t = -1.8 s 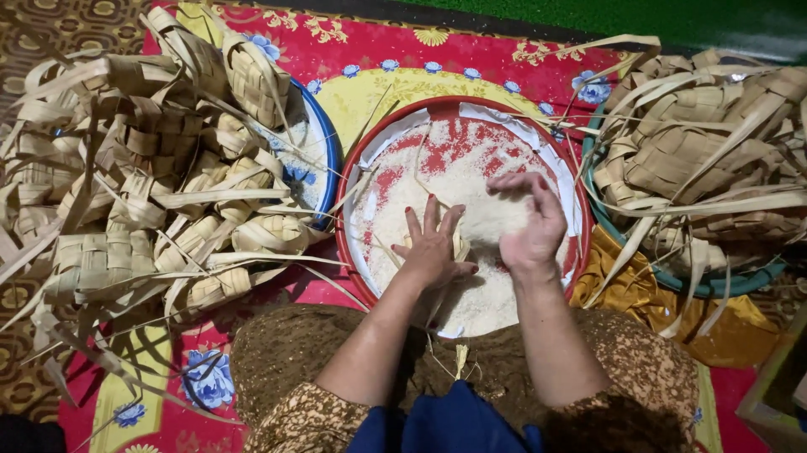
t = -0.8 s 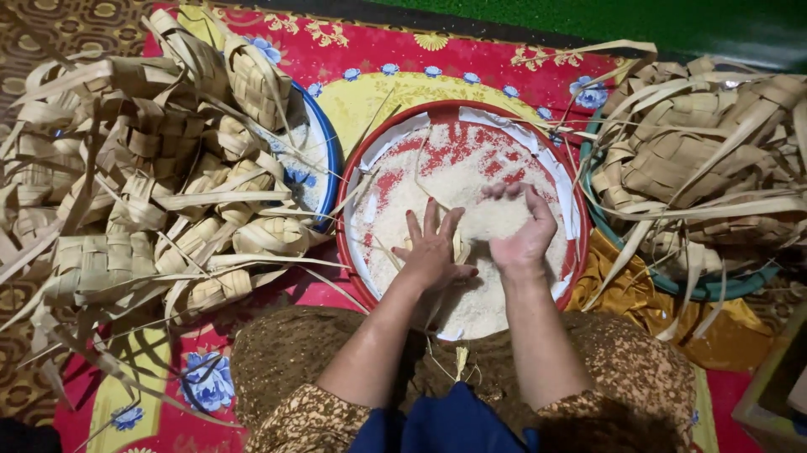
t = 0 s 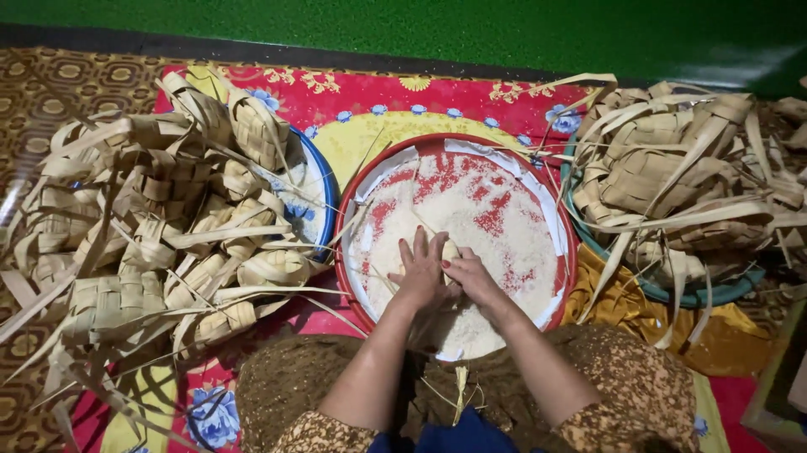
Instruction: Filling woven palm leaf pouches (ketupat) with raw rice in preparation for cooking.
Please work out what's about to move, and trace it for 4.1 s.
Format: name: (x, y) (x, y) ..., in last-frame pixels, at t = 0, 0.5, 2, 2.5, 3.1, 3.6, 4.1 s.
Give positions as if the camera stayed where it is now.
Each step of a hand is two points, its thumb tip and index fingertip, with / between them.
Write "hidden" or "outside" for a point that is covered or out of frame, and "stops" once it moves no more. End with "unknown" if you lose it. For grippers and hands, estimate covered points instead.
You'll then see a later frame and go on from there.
woven palm leaf pouch: (448, 258) (454, 254) (476, 256) (487, 280) (466, 304) (466, 298) (461, 295)
left hand: (458, 291)/(443, 236) (457, 288)/(450, 226) outside (469, 246)/(453, 244) (455, 258)/(448, 258) (452, 253)/(454, 243) (469, 266)/(460, 234)
right hand: (437, 264)/(440, 274) (442, 278)/(449, 278) (493, 242)/(465, 237) (482, 258)/(458, 257) (457, 264)/(432, 268) (462, 261)/(445, 273) (473, 257)/(462, 260)

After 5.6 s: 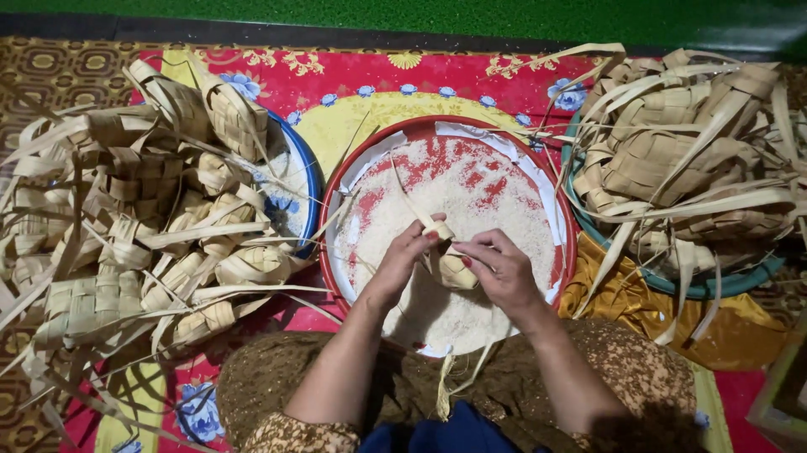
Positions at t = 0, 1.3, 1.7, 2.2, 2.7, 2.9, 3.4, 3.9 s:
woven palm leaf pouch: (455, 266) (499, 262) (556, 254) outside outside outside hidden hidden
left hand: (435, 240)/(442, 221) (498, 252)/(510, 216) (449, 210)/(433, 182) (457, 224)/(448, 199) (460, 227)/(451, 206) (457, 227)/(449, 205) (427, 212)/(420, 190) (419, 201)/(421, 200)
right hand: (466, 259)/(456, 247) (492, 248)/(485, 250) (582, 229)/(575, 229) outside outside outside (468, 243)/(457, 233) (234, 224)/(233, 218)

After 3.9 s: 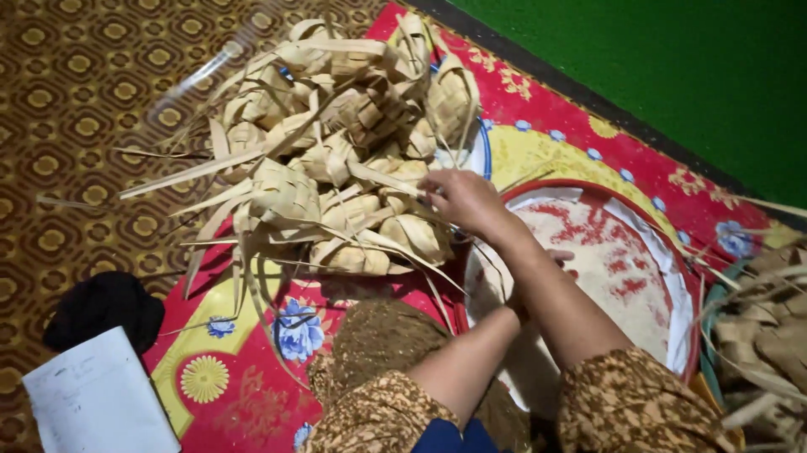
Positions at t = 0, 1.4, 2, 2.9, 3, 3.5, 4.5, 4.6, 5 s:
woven palm leaf pouch: (414, 237) (592, 261) (587, 286) (625, 319) (629, 320) (634, 353) (636, 388) (635, 388) (607, 329)
left hand: (564, 257)/(562, 256) (575, 326)/(583, 307) (571, 324)/(566, 286) (558, 252)/(567, 267) (599, 276)/(601, 295) (610, 318)/(609, 284) (638, 422)/(667, 343) (637, 422)/(662, 344) (633, 354)/(613, 288)
right hand: (430, 197)/(427, 191) (646, 287)/(663, 269) (675, 336)/(657, 341) (726, 338)/(697, 329) (738, 338)/(709, 329) (782, 354)/(741, 342) (794, 344)/(753, 337) (784, 338)/(746, 331) (719, 324)/(680, 309)

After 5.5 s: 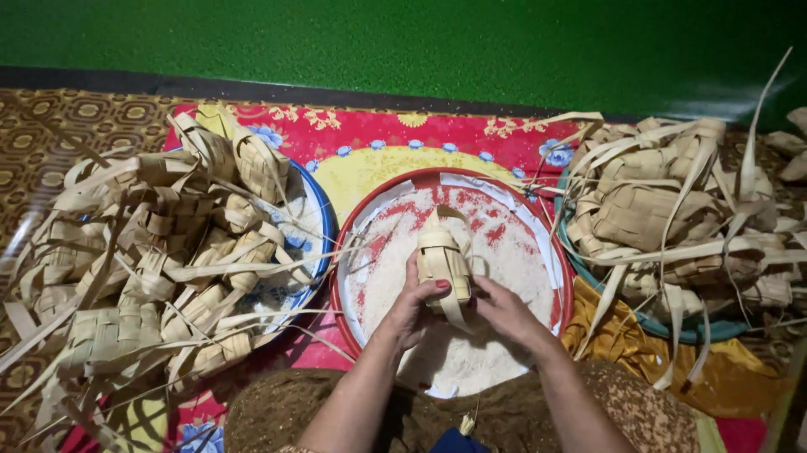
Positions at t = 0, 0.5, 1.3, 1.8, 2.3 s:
left hand: (446, 281)/(424, 245) (417, 258)/(419, 241) (439, 278)/(418, 256) (432, 277)/(409, 262) (427, 273)/(405, 259)
right hand: (468, 297)/(462, 275) (487, 323)/(479, 286) (486, 332)/(475, 286) (480, 326)/(475, 285) (476, 330)/(472, 296)

